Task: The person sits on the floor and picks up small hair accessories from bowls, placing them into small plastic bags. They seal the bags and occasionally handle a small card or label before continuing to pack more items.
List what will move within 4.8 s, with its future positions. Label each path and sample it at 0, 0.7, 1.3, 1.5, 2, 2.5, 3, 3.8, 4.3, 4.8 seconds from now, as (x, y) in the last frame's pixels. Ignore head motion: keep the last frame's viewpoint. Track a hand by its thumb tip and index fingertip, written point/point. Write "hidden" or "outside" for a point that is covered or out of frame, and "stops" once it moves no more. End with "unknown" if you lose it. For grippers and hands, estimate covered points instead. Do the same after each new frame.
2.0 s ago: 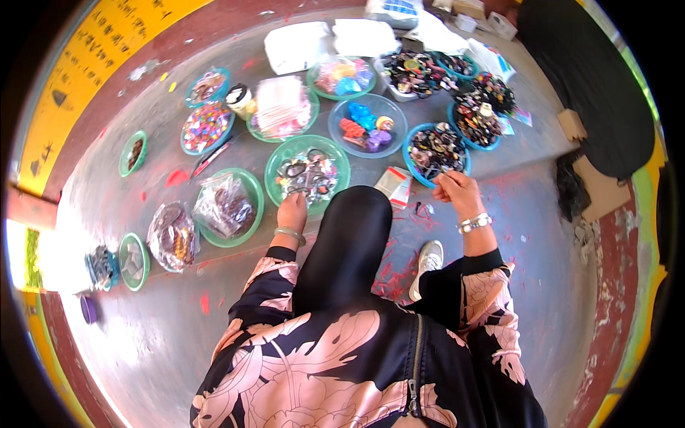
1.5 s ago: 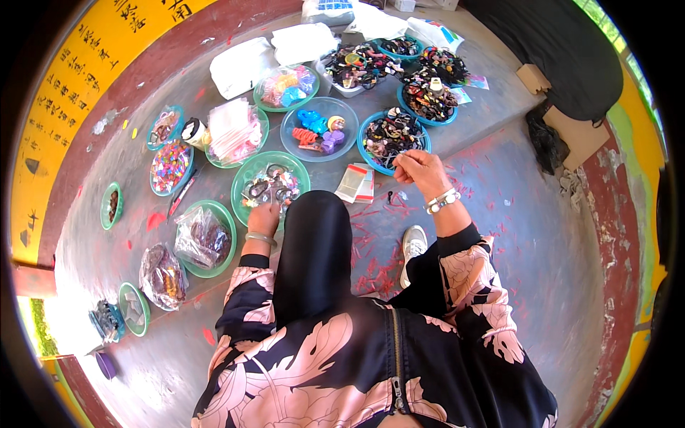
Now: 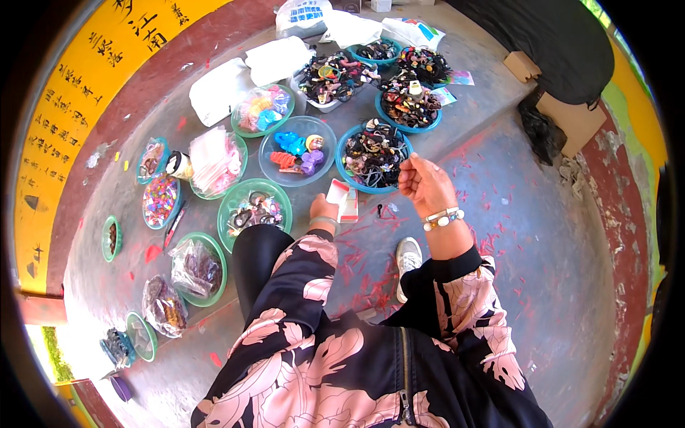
stack of small clear bags with red strip: (337, 197) (316, 190) (335, 200) (339, 203) (340, 209) (340, 206) (345, 210) (350, 209) (320, 199) (332, 204)
single clear bag with red strip: hidden hidden hidden hidden hidden hidden hidden (365, 203) (395, 160) (386, 165)
left hand: (337, 202)/(324, 196) (321, 190)/(320, 182) (332, 192)/(336, 183) (339, 195)/(344, 187) (337, 194)/(345, 191) (337, 194)/(344, 190) (347, 203)/(352, 195) (360, 226)/(364, 197) (330, 210)/(328, 195) (331, 205)/(323, 199)
right hand: (416, 154)/(407, 166) (346, 195)/(349, 197) (354, 182)/(359, 185) (355, 182)/(359, 184) (358, 185)/(363, 181) (360, 185)/(363, 182) (358, 189)/(359, 185) (374, 173)/(371, 175) (419, 156)/(412, 156) (408, 161)/(401, 164)

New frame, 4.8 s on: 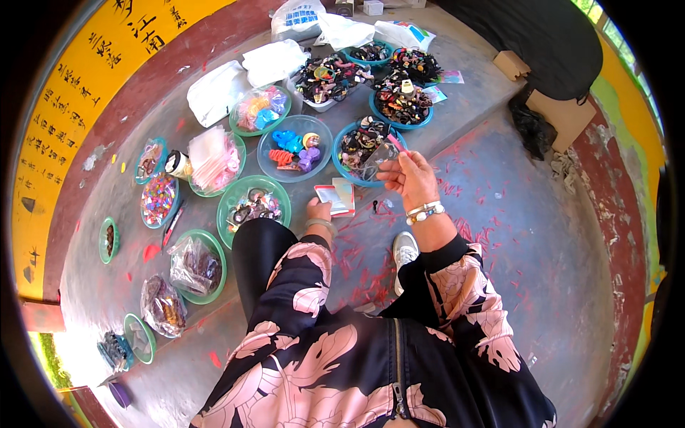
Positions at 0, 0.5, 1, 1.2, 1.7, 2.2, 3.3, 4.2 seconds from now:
stack of small clear bags with red strip: (331, 199) (321, 219) stops
single clear bag with red strip: (383, 156) (361, 171) (336, 176) (336, 174) (335, 174) (340, 176) stops
left hand: (330, 200)/(321, 195) (330, 167)/(341, 169) (325, 182)/(329, 183) (324, 181)/(329, 181) (335, 186)/(341, 187) (339, 190)/(344, 191) stops
right hand: (404, 152)/(398, 156) (378, 168)/(376, 173) (354, 192)/(353, 195) (353, 191)/(352, 196) (354, 188)/(354, 192) (353, 190)/(353, 190) (355, 195)/(359, 194) (354, 196)/(356, 194)

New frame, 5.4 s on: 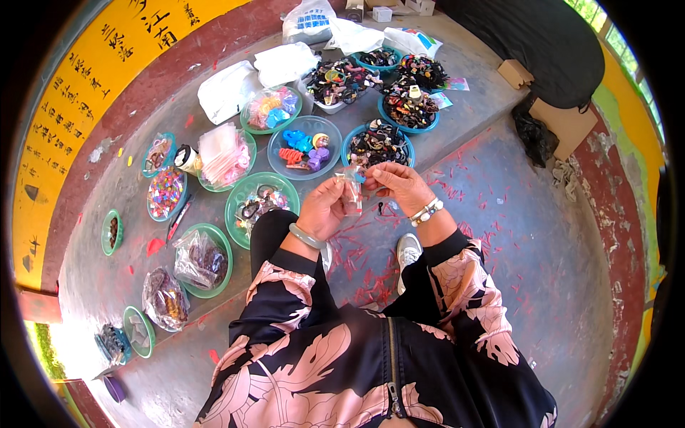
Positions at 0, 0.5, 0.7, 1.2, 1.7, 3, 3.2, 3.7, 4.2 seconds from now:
single clear bag with red strip: (352, 190) (346, 214) (351, 198) (362, 195) (366, 194) (369, 199) stops
left hand: (340, 183)/(351, 183) (351, 197)/(365, 208) (342, 181)/(360, 189) (357, 198)/(358, 199) (354, 199)/(356, 200) (357, 204)/(358, 205) stops
right hand: (376, 177)/(369, 175) (371, 187)/(364, 181) (376, 175)/(373, 175) (374, 177)/(373, 179) (373, 183)/(372, 181) (372, 187)/(371, 190) (372, 188)/(370, 190) (378, 194)/(369, 189) (375, 195)/(370, 186)

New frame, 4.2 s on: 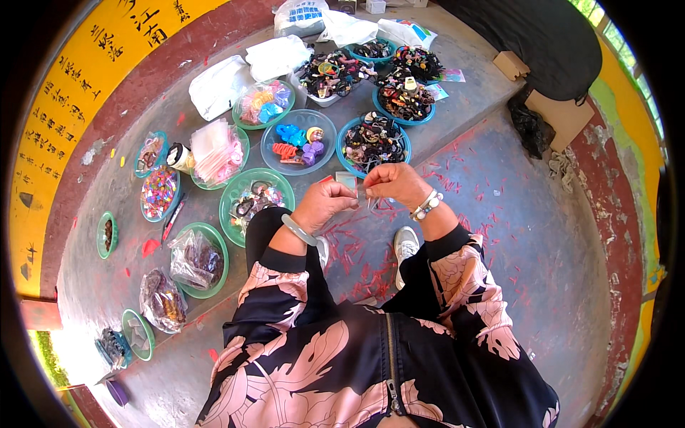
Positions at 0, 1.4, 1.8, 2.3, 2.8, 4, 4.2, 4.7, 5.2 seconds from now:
single clear bag with red strip: (365, 196) (365, 190) (365, 196) (362, 196) (364, 196) (349, 202) (351, 202) (347, 195) (346, 198)
left hand: (353, 201)/(353, 199) (358, 198)/(354, 174) (356, 206)/(352, 195) (357, 203)/(358, 198) (360, 203)/(363, 196) (346, 200)/(351, 196) (346, 199)/(353, 193) (346, 199)/(348, 198) (348, 192)/(354, 192)
right hand: (370, 191)/(364, 181) (375, 192)/(373, 189) (375, 199)/(373, 194) (370, 199)/(370, 195) (370, 197)/(373, 192) (357, 197)/(357, 194) (359, 199)/(359, 195) (362, 186)/(361, 181) (359, 203)/(350, 191)

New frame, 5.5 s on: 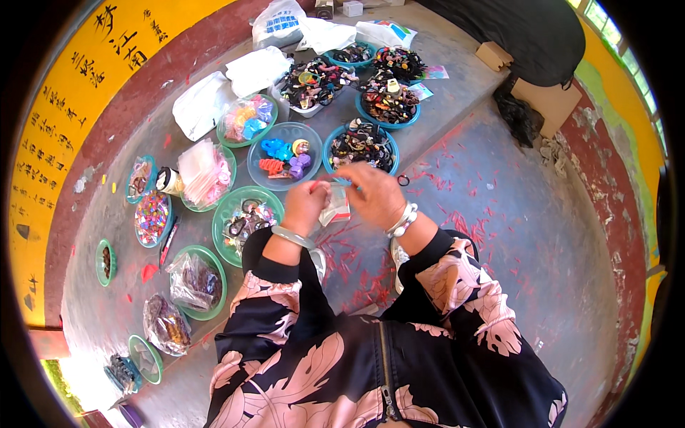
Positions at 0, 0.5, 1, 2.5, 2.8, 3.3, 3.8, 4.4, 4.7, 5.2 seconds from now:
single clear bag with red strip: (326, 197) (298, 169) (302, 165) (307, 160) (306, 162) (308, 161) (309, 162) (323, 161) (324, 168) (334, 174)
black hair ties with yellow star charm: hidden hidden hidden hidden hidden (359, 135) (368, 129) (367, 126) (349, 154) (366, 150)
left hand: (323, 186)/(328, 189) (297, 166)/(302, 164) (302, 165)/(309, 164) (305, 161)/(312, 160) (307, 161)/(313, 160) (307, 161)/(313, 160) (308, 160)/(315, 160) (320, 160)/(328, 156) (326, 163)/(336, 156) (335, 171)/(345, 168)
right hand: (354, 182)/(343, 172) (353, 150)/(349, 150) (338, 162)/(337, 160) (385, 139)/(388, 139) (359, 154)/(363, 152) (360, 136)/(359, 133) (374, 120)/(369, 118) (367, 111)/(365, 106) (353, 136)/(348, 133) (370, 135)/(367, 131)

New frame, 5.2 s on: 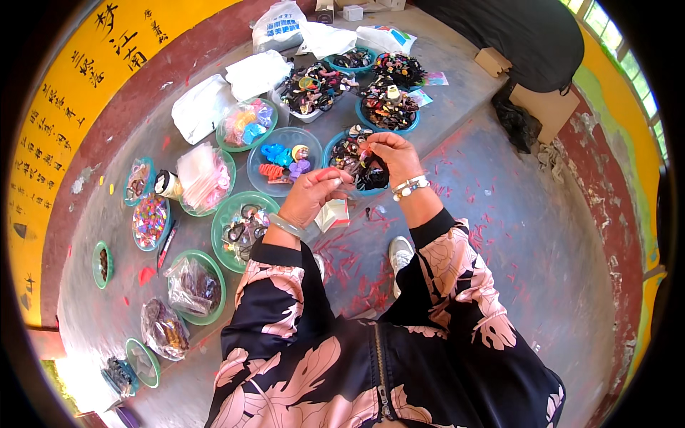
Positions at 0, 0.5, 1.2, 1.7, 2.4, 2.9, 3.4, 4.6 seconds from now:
single clear bag with red strip: (336, 183) (333, 172) (323, 168) (342, 154) (324, 199) (324, 194) (331, 197) (338, 198)
black hair ties with yellow star charm: (368, 158) (356, 161) (379, 152) (391, 132) (365, 159) (332, 182) (342, 184) (347, 195)
left hand: (337, 180)/(347, 177) (331, 168)/(340, 164) (326, 167)/(334, 164) (341, 142)/(344, 143) (323, 187)/(329, 188) (328, 184)/(332, 187) (332, 187)/(338, 188) (335, 187)/(345, 188)
right hand: (372, 144)/(369, 140) (359, 155)/(354, 153) (386, 130)/(385, 124) (395, 130)/(393, 120) (364, 152)/(356, 140) (334, 182)/(332, 174) (339, 183)/(337, 180) (345, 181)/(345, 181)

